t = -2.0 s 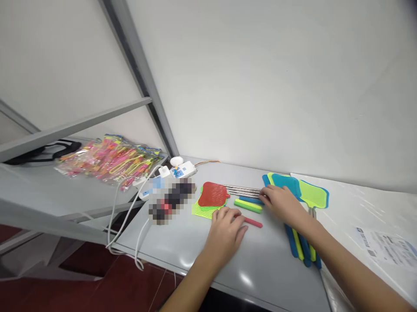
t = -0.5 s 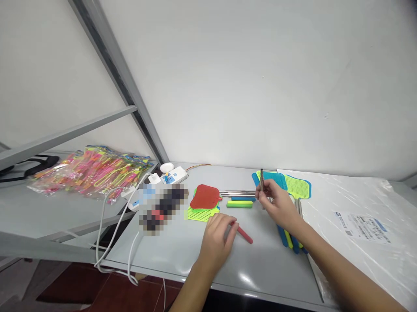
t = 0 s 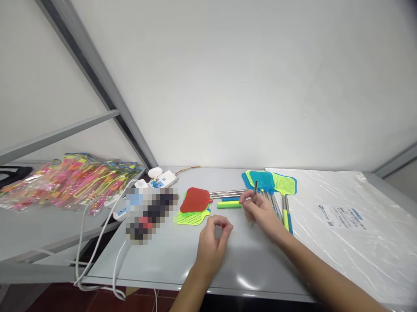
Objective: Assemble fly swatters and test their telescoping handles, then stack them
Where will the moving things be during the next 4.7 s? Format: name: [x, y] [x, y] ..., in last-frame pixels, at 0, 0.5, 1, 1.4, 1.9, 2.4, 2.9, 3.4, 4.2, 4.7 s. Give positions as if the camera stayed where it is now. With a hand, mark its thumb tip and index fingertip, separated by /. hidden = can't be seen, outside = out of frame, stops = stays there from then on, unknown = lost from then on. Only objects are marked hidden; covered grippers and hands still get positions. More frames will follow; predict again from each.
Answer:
red handle grip: [222, 227] [230, 225] [235, 227] [234, 229] [229, 227] [232, 230] [212, 247] [189, 266] [216, 272] hidden
telescoping metal rod: [254, 199] [261, 206] [260, 202] [258, 201] [246, 207] [239, 220] [210, 222] [189, 223] [226, 216] [257, 216]
red mesh swatter head: [196, 200] [196, 200] [196, 200] [196, 200] [196, 200] [196, 200] [196, 200] [192, 203] [239, 178] [278, 183]
left hand: [227, 226]/[225, 227] [233, 226]/[235, 224] [237, 230]/[240, 229] [237, 232]/[241, 228] [232, 228]/[238, 226] [234, 232]/[239, 235] [215, 230]/[218, 237] [189, 228]/[195, 238] [225, 224]/[233, 234] [255, 227]/[263, 233]
right hand: [243, 201]/[242, 202] [250, 202]/[247, 208] [250, 197]/[249, 201] [248, 199]/[249, 200] [234, 212]/[231, 215] [251, 189]/[245, 206] [214, 200]/[209, 210] [190, 209]/[194, 193] [242, 171]/[241, 178] [287, 181]/[281, 188]

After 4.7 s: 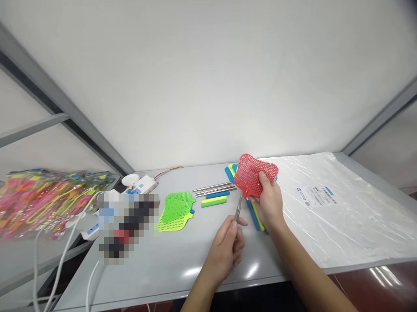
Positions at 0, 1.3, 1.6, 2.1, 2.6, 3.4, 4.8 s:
red handle grip: hidden outside outside [210, 295] [195, 278] [175, 255] [185, 230]
telescoping metal rod: [238, 211] [230, 235] [226, 233] [252, 209] [270, 197] [293, 182] [302, 191]
red mesh swatter head: [255, 175] [238, 191] [234, 194] [275, 164] [323, 143] [387, 120] outside
left hand: [236, 222]/[245, 226] [229, 245]/[236, 259] [225, 235]/[236, 248] [241, 230]/[241, 248] [233, 234]/[228, 247] [228, 226]/[221, 237] [189, 229]/[194, 232]
right hand: [262, 172]/[258, 180] [241, 190]/[240, 195] [238, 192]/[238, 196] [264, 177]/[274, 189] [288, 170]/[281, 181] [265, 190]/[256, 201] [295, 184]/[283, 182]

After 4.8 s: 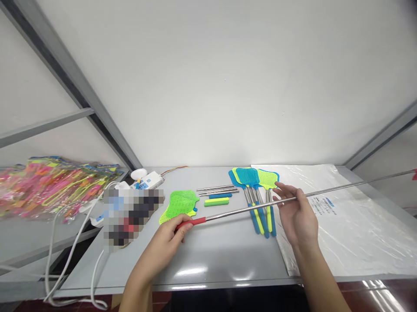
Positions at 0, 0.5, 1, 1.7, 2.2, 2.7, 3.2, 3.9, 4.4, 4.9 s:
red handle grip: [190, 224] [190, 224] [186, 222] [195, 228] [215, 226] [213, 225] [231, 224] [271, 216] [269, 213] [272, 218]
telescoping metal rod: [303, 195] [274, 198] [252, 200] [234, 206] [241, 205] [237, 205] [249, 205] [269, 188] [266, 187] [266, 188]
red mesh swatter head: [414, 175] [368, 170] [324, 178] [277, 180] [279, 178] [266, 181] [272, 179] [262, 169] [259, 172] [257, 172]
left hand: [194, 223]/[198, 227] [190, 225]/[192, 227] [188, 222]/[190, 227] [193, 225]/[199, 236] [212, 220]/[217, 236] [210, 223]/[214, 238] [226, 224]/[229, 237] [256, 208]/[254, 217] [257, 213]/[254, 220] [273, 237]/[264, 203]
right hand: [297, 189]/[285, 186] [311, 182]/[295, 180] [298, 181]/[282, 179] [267, 188]/[254, 185] [256, 194]/[245, 193] [277, 174]/[269, 170] [274, 177]/[265, 174] [264, 199]/[267, 210] stops

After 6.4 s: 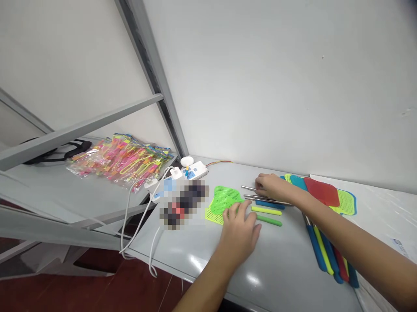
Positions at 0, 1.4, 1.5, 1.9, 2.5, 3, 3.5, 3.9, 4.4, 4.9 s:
green handle grip: [268, 220] [252, 239] [255, 239] [267, 245] [271, 243] [275, 241] [229, 246] [205, 262] hidden hidden
telescoping metal rod: [259, 191] [292, 216] [292, 213] [302, 226] [291, 222] [260, 224] [228, 227] [199, 219] [233, 219] [300, 278]
green mesh swatter head: [226, 199] [226, 199] [226, 199] [226, 199] [226, 199] [226, 199] [226, 199] [225, 202] [260, 184] [372, 248]
left hand: [257, 226]/[257, 219] [259, 243]/[265, 240] [258, 243]/[266, 241] [277, 241]/[284, 242] [280, 238]/[287, 240] [290, 250]/[292, 258] [231, 245]/[238, 247] [203, 227]/[208, 246] [231, 235]/[241, 241] [290, 300]/[295, 300]
right hand: [258, 190]/[260, 191] [277, 214]/[280, 223] [277, 212]/[281, 220] [286, 222]/[276, 226] [295, 241]/[275, 212] [334, 207]/[341, 249] [227, 202]/[217, 210] [224, 208]/[224, 185] [268, 177]/[260, 182] [403, 269]/[373, 249]

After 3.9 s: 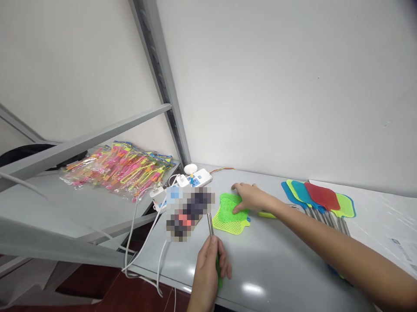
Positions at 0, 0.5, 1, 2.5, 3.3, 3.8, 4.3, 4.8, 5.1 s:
green handle grip: [218, 271] hidden hidden hidden hidden [278, 310] [311, 251] [362, 283] [355, 279]
telescoping metal rod: [210, 225] [246, 223] [318, 281] [316, 279] [311, 261] [278, 253] [296, 228] [314, 236] [290, 218]
green mesh swatter head: [232, 207] [270, 186] [378, 241] [367, 242] [357, 233] [281, 200] [267, 182] [254, 177] [230, 154]
left hand: [216, 233]/[221, 253] [246, 240]/[254, 246] [311, 303]/[315, 304] [310, 300]/[315, 304] [305, 278]/[301, 288] [284, 231]/[290, 241] [287, 207]/[298, 217] [301, 215]/[314, 227] [255, 181]/[268, 192]
right hand: [232, 214]/[230, 190] [280, 179]/[272, 185] [412, 260]/[382, 244] [391, 260]/[376, 256] [365, 246]/[359, 242] [326, 238]/[312, 234] [309, 256]/[304, 258] [359, 287]/[350, 296] [358, 286]/[348, 292]

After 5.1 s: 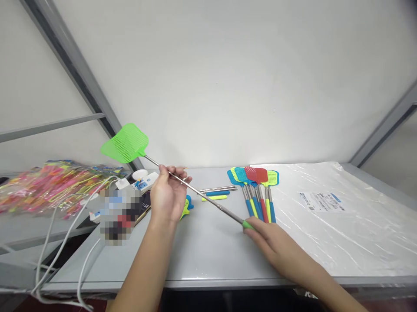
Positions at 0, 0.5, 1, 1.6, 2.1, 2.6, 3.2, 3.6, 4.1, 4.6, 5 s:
green handle grip: [248, 226] [261, 234] [285, 232] hidden hidden hidden [269, 232] [276, 239] [271, 236] [274, 242] [261, 241]
telescoping metal rod: [194, 190] [186, 188] [198, 188] [191, 183] [178, 170] [166, 163] [188, 173] [183, 197] [216, 202] [212, 213] [219, 216]
green mesh swatter head: [126, 144] [84, 131] [80, 136] [78, 121] [67, 102] [56, 91] [93, 111] [73, 154] [147, 163] [135, 179] [168, 183]
left hand: [165, 166]/[175, 173] [160, 170]/[175, 176] [186, 178]/[201, 187] [175, 167]/[186, 178] [203, 180]/[215, 194] [179, 164]/[187, 176] [193, 173]/[205, 184] [120, 166]/[136, 165] [165, 174]/[178, 172] [154, 200]/[151, 184] [178, 182]/[185, 179]
right hand: [246, 230]/[246, 240] [260, 239]/[256, 245] [276, 238]/[268, 231] [270, 237]/[268, 245] [261, 229]/[260, 237] [260, 232]/[266, 241] [270, 236]/[275, 247] [277, 242]/[279, 251] [271, 241]/[268, 246] [272, 247]/[265, 241] [259, 246]/[255, 243]

